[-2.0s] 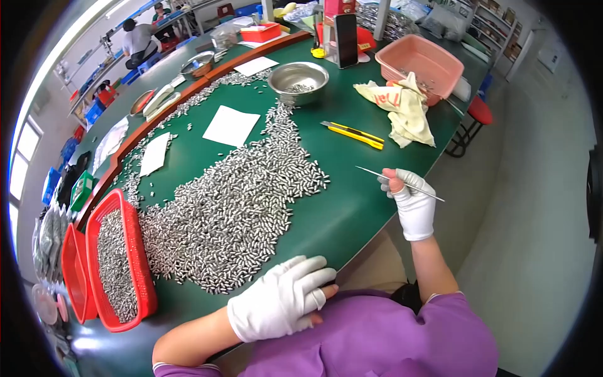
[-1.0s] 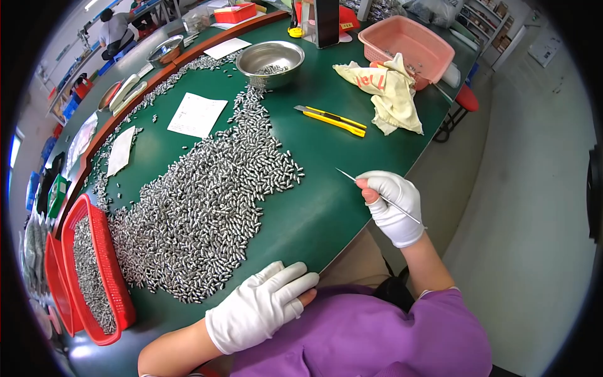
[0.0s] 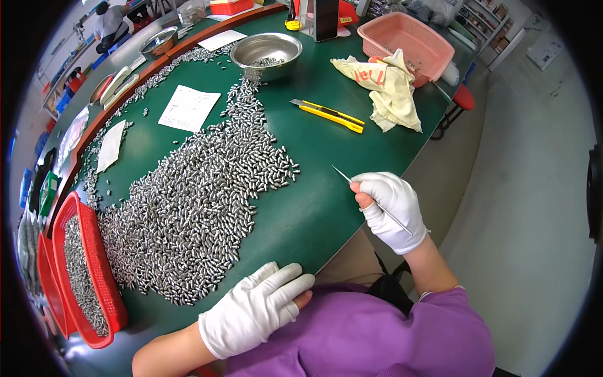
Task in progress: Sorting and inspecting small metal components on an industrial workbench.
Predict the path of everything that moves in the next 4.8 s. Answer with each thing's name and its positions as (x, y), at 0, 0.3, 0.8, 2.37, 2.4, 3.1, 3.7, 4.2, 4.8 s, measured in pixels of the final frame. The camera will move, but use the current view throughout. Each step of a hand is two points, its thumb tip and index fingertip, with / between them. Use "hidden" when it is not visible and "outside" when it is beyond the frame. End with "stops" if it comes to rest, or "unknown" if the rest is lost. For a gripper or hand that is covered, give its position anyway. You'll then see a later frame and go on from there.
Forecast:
thin metal needle tool: (372, 200) (387, 167) (388, 156) (378, 191) (378, 191) (282, 287) (407, 159) (429, 131) (446, 145)
gray workbench drawer: hidden hidden hidden hidden hidden hidden hidden (410, 131) (429, 133)
left hand: (298, 306)/(305, 294) (298, 308)/(307, 295) (297, 307)/(307, 293) (299, 306)/(299, 297) (299, 306)/(299, 297) (226, 285)/(246, 264) (294, 338)/(274, 256) (282, 300)/(303, 280) (289, 301)/(302, 285)
right hand: (355, 195)/(361, 191) (371, 157)/(365, 161) (377, 144)/(368, 154) (358, 186)/(360, 180) (358, 187)/(360, 181) (262, 286)/(242, 281) (383, 212)/(351, 211) (420, 128)/(413, 126) (437, 142)/(427, 137)

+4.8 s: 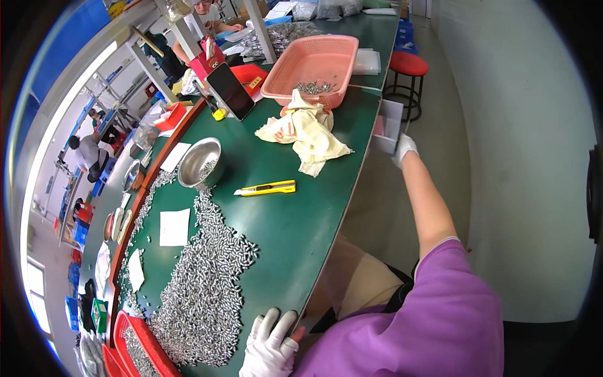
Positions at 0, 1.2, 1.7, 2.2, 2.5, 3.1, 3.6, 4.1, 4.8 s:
gray workbench drawer: (386, 127) (399, 130) hidden hidden hidden hidden hidden hidden hidden
left hand: (293, 344)/(300, 329) (300, 340)/(301, 327) (304, 342)/(298, 337) (270, 345)/(267, 333) (159, 329)/(175, 315) (189, 321)/(196, 315) (197, 318)/(200, 314) (194, 318)/(203, 315) (198, 320)/(204, 317)
right hand: (397, 131)/(386, 132) (421, 107)/(420, 100) (376, 113)/(364, 118) (255, 184)/(250, 176) (215, 292)/(206, 283) (206, 286)/(199, 287) (193, 286)/(185, 286) (199, 312)/(185, 317) (201, 319)/(188, 324)

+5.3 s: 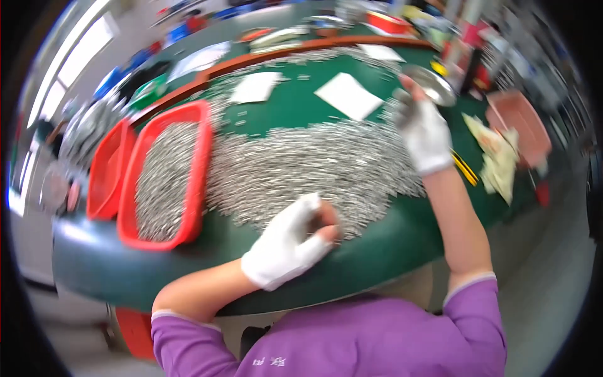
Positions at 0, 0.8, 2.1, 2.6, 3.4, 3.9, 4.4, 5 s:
left hand: (333, 234)/(328, 231) (419, 276)/(430, 268) (354, 180)/(349, 181) (348, 189)/(339, 190) (348, 189)/(347, 194) (339, 184)/(345, 187) (345, 192)/(342, 191) (348, 188)/(346, 191)
right hand: (423, 87)/(405, 79) (463, 95)/(454, 84) (367, 195)/(367, 177) (352, 191)/(356, 181) (351, 198)/(355, 186) (355, 194)/(357, 179) (353, 199)/(359, 184) (354, 192)/(355, 180)

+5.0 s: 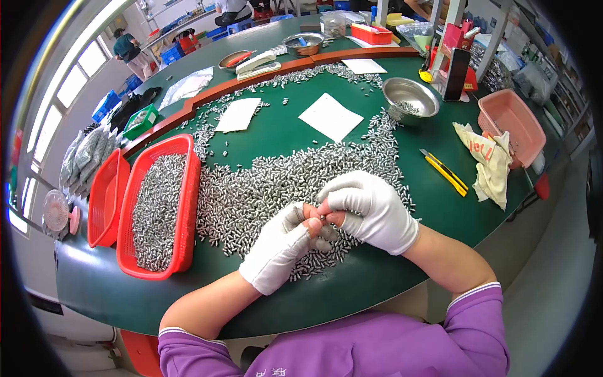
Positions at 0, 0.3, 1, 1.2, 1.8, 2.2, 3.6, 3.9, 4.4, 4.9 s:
yellow utility knife: (445, 172) (445, 172) (445, 172) (445, 172) (439, 167) (421, 267) (379, 296) (462, 171) (448, 179) (448, 179)
left hand: (318, 217)/(320, 218) (318, 218)/(321, 218) (317, 218)/(320, 215) (317, 220)/(317, 217) (343, 288)/(344, 281) (338, 285)/(341, 277) (336, 281)/(337, 279) (305, 231)/(302, 221) (261, 212)/(259, 201) (249, 212)/(258, 209)
right hand: (327, 219)/(326, 208) (327, 217)/(328, 202) (328, 221)/(326, 209) (336, 199)/(334, 191) (439, 166)/(444, 158) (422, 280)/(427, 249) (395, 309)/(379, 280) (465, 191)/(459, 161) (322, 167)/(319, 153) (311, 187)/(306, 180)

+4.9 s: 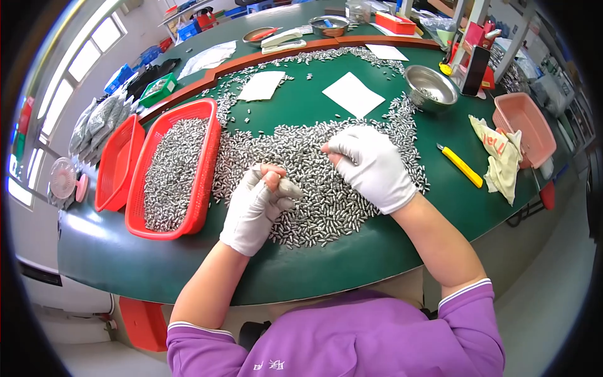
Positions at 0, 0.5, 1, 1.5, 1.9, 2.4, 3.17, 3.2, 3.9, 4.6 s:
left hand: (271, 173)/(279, 174) (288, 187)/(300, 186) (310, 200)/(316, 194) (309, 200)/(305, 192) (311, 201)/(308, 202) (293, 189)/(299, 196) (287, 182)/(294, 188) (287, 182)/(294, 188) (288, 187)/(300, 192) (308, 202)/(302, 199)
right hand: (333, 155)/(329, 148) (311, 195)/(305, 180) (314, 210)/(310, 193) (315, 208)/(316, 193) (316, 206)/(311, 191) (331, 178)/(331, 162) (330, 185)/(332, 175) (329, 187)/(332, 177) (322, 185)/(323, 174) (313, 208)/(312, 194)

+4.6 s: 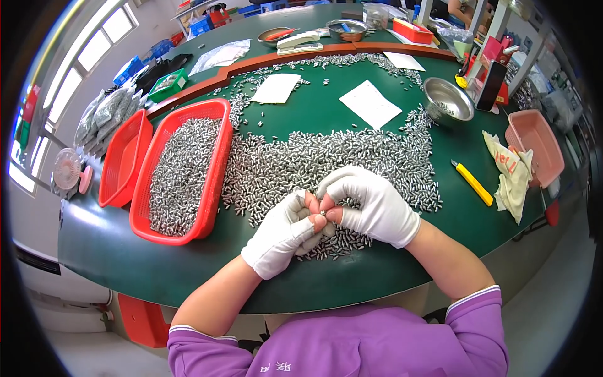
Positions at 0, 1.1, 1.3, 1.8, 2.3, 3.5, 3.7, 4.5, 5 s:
yellow utility knife: (473, 183) (473, 183) (473, 183) (473, 183) (473, 183) (399, 292) (386, 294) (360, 291) (359, 290)
left hand: (324, 215)/(317, 211) (315, 204)/(322, 209) (315, 203)/(320, 209) (316, 205)/(316, 203) (307, 199)/(312, 203) (340, 272)/(339, 267) (336, 276)/(335, 270) (328, 280)/(327, 275) (329, 280)/(325, 276)
right hand: (328, 221)/(328, 207) (332, 205)/(331, 193) (339, 193)/(337, 180) (337, 196)/(338, 185) (350, 173)/(341, 158) (397, 307)/(404, 276) (388, 308)/(391, 275) (370, 314)/(363, 278) (374, 311)/(362, 277)

